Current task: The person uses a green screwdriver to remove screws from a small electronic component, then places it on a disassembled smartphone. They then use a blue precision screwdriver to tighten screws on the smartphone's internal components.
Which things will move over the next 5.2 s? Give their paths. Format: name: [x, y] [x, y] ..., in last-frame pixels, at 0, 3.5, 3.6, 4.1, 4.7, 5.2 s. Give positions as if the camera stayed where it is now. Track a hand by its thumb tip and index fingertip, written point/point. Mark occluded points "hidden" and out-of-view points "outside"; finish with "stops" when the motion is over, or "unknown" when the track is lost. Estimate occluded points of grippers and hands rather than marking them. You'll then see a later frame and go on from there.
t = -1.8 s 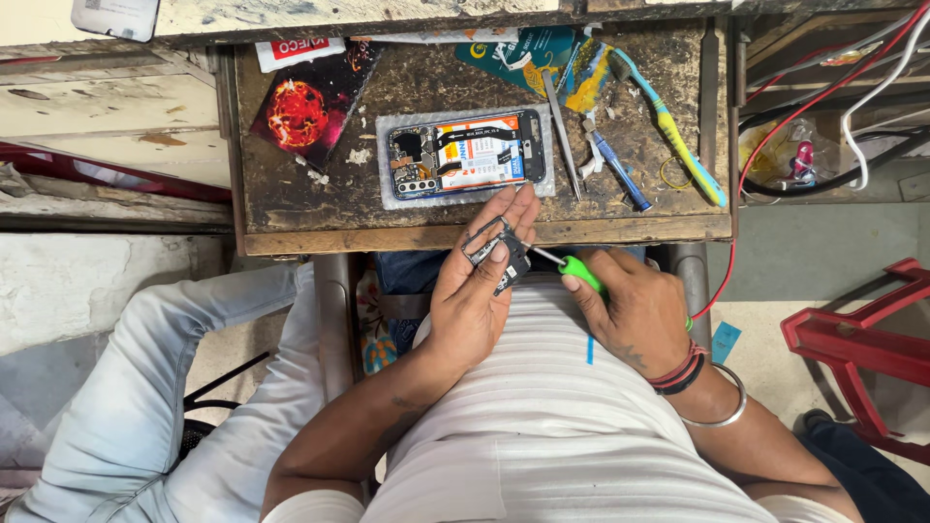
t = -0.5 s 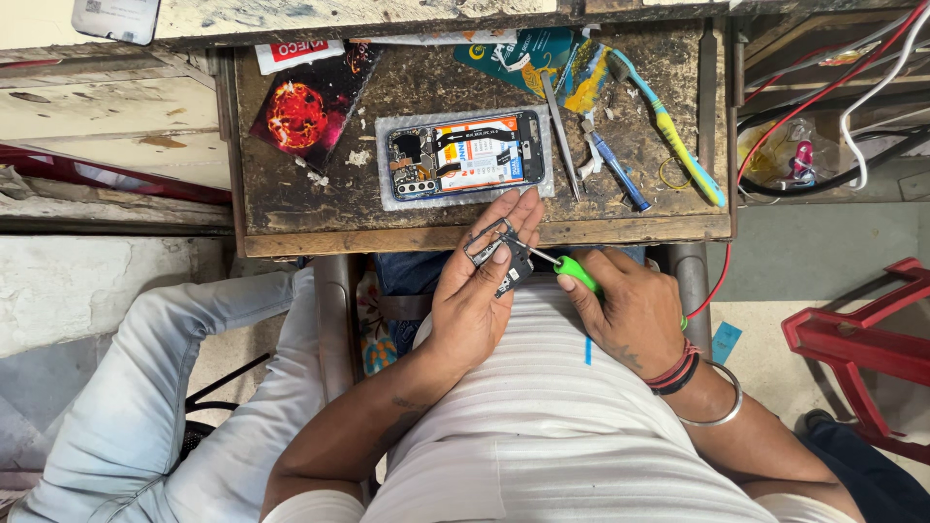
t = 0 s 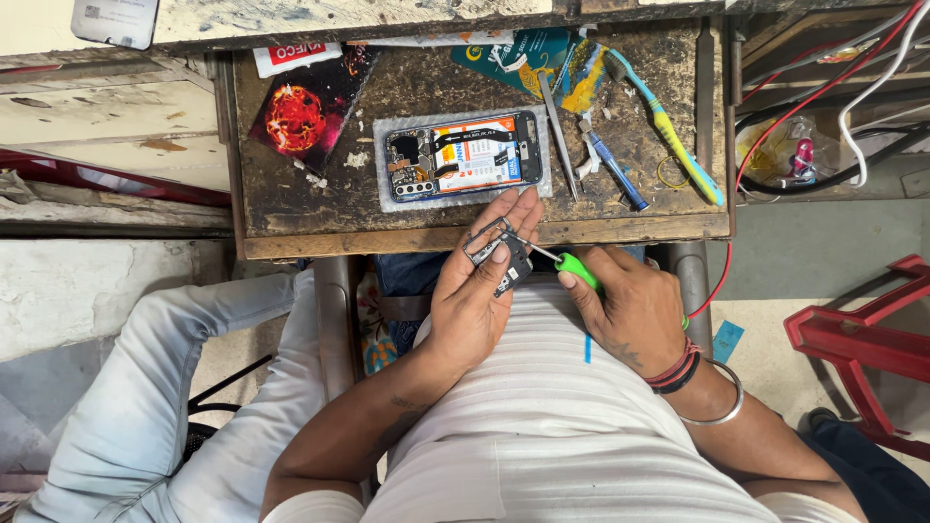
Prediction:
green-handled soldering iron: [577, 270] hidden hidden outside hidden hidden
small black phone board cover: [500, 254] [414, 193] [409, 192] [503, 234] [484, 196] [430, 155]
left hand: [502, 247]/[513, 194] [423, 192]/[431, 181] [416, 188]/[425, 178] [492, 242]/[480, 224] [475, 218]/[473, 210] [399, 158]/[391, 136]

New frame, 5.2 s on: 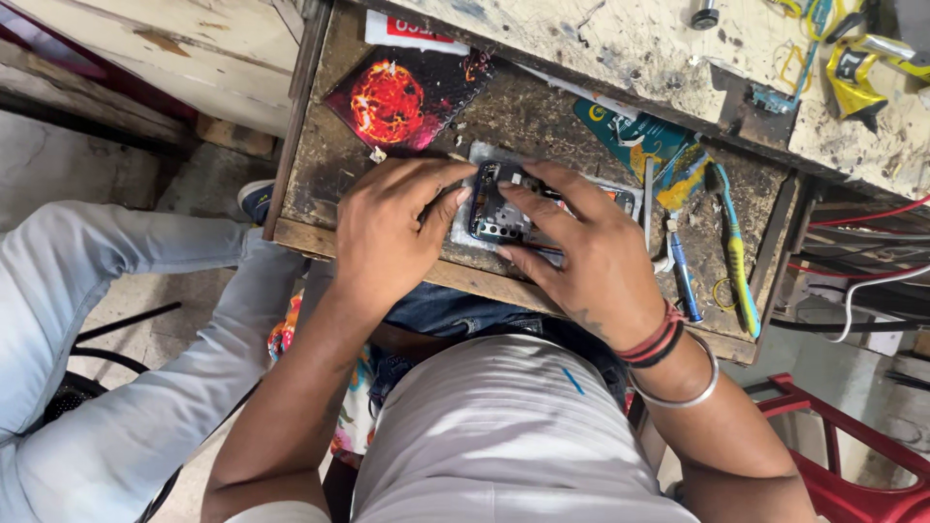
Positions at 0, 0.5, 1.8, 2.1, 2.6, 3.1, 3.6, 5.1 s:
left hand: [468, 192]/[466, 166] [483, 222]/[484, 177] [469, 224]/[490, 174] [468, 223]/[489, 173] [469, 224]/[489, 173] [468, 224]/[492, 172] [463, 224]/[489, 177] [469, 225]/[496, 147]
right hand: [505, 254]/[510, 189] [504, 248]/[495, 202] [513, 248]/[492, 200] [514, 247]/[487, 208] [515, 244]/[485, 211] [514, 246]/[481, 211] [511, 246]/[482, 211] [513, 233]/[491, 199]

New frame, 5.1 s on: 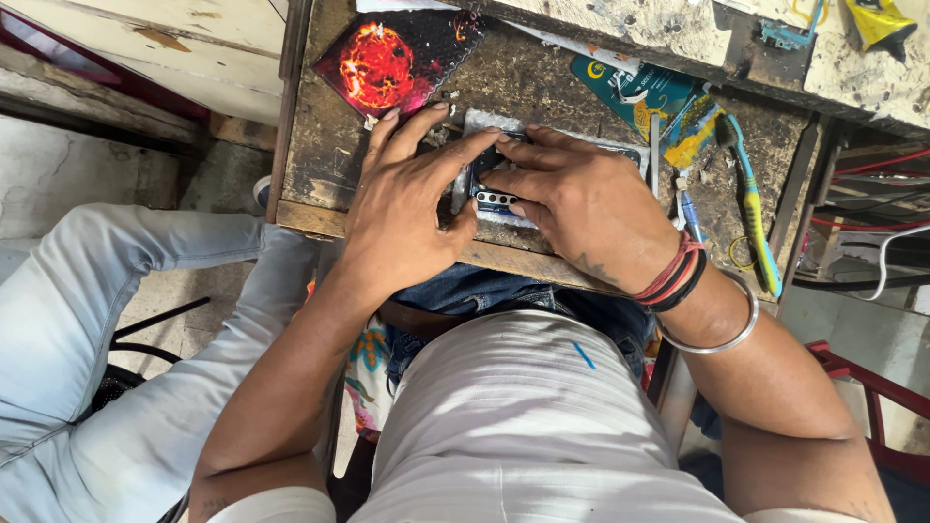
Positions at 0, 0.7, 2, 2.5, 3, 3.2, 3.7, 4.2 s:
left hand: [472, 206]/[494, 124] [479, 209]/[498, 127] [492, 198]/[495, 152] [496, 198]/[499, 153] [495, 197]/[501, 154] [490, 192]/[501, 152] [485, 192]/[497, 152] [483, 191]/[488, 151]
right hand: [517, 212]/[493, 179] [515, 208]/[489, 176] [535, 212]/[523, 167] [526, 209]/[514, 167] [530, 224]/[515, 188] [531, 228]/[515, 188] [522, 236]/[511, 207] [573, 246]/[581, 215]

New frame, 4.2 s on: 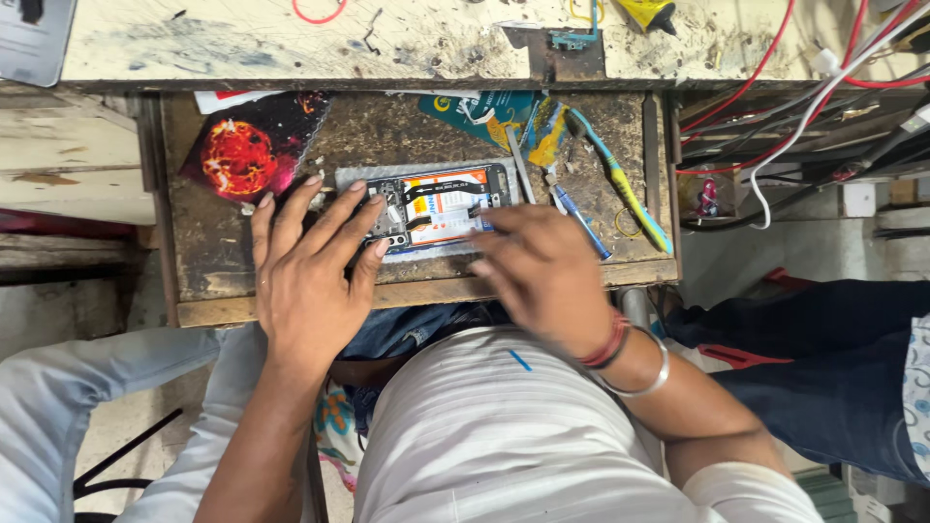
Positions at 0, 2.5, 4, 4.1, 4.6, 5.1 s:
blue precision screwdriver: [580, 221] [455, 154] hidden hidden outside outside
left hand: [383, 239]/[377, 202] [365, 146]/[360, 129] [387, 139]/[379, 143] [386, 137]/[380, 140] [394, 133]/[386, 137] [396, 129]/[389, 130]
right hand: [482, 265]/[477, 235] [465, 178]/[463, 162] [835, 430]/[750, 414] [817, 379]/[735, 378] outside outside

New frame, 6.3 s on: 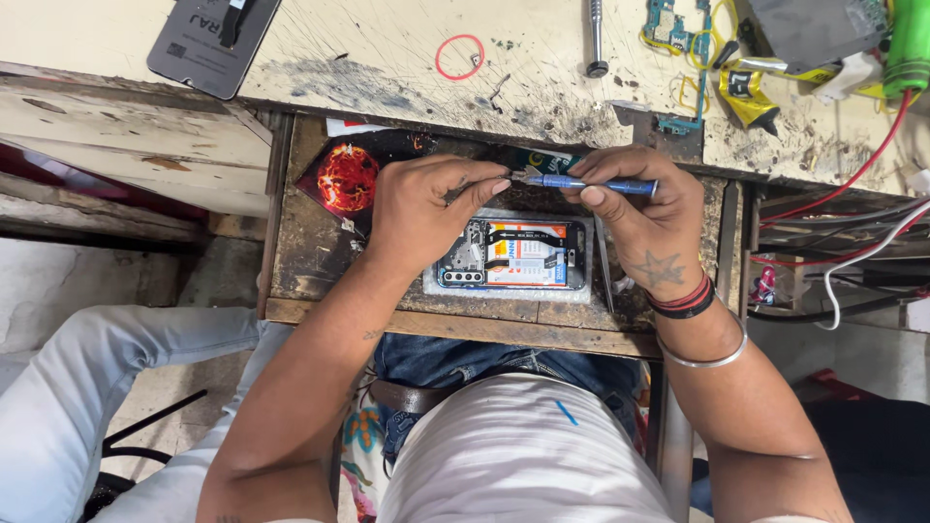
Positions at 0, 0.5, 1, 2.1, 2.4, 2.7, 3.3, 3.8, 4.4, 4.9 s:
blue precision screwdriver: [590, 183] [587, 186] [593, 187] [548, 224] [535, 235] [527, 229] [509, 240] [512, 233] stops
left hand: [505, 184]/[498, 166] [506, 189]/[501, 175] [512, 200]/[508, 175] [503, 227]/[502, 178] [506, 226]/[506, 179] [507, 223]/[506, 178] [506, 219]/[504, 175] [508, 219]/[504, 174] [507, 217]/[502, 177] [502, 215]/[503, 176]
right hand: [584, 191]/[592, 181] [578, 194]/[589, 184] [585, 191]/[594, 182] [528, 232]/[553, 192] [524, 243]/[528, 207] [517, 238]/[515, 198] [505, 245]/[497, 213] [503, 237]/[499, 198] stops

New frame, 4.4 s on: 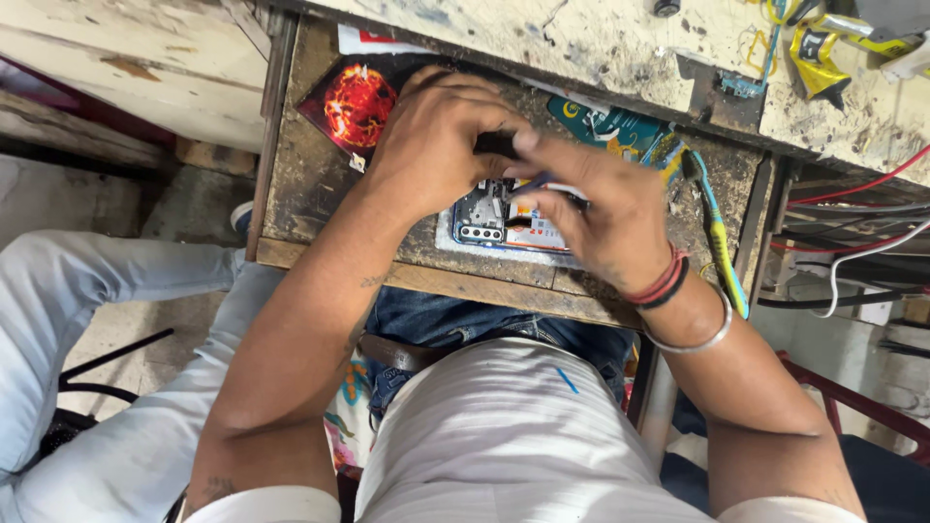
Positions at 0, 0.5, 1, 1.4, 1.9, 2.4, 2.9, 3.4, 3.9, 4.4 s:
blue precision screwdriver: [538, 182] [536, 183] outside outside [647, 94] [628, 98] [620, 107] [609, 112] [608, 120] [622, 116]
left hand: [522, 172]/[522, 128] [516, 170]/[523, 127] [520, 161]/[522, 122] [524, 153]/[524, 119] [543, 146]/[537, 94] [532, 131]/[525, 110] [521, 132]/[518, 115] [522, 135]/[520, 115] [523, 136]/[520, 119] [518, 131]/[518, 111]
right hand: [520, 196]/[522, 147] [519, 198]/[523, 142] outside outside [626, 91]/[701, 55] [608, 99]/[673, 63] [600, 109]/[666, 62] [590, 116]/[651, 78] [586, 120]/[651, 85] [596, 116]/[663, 83]

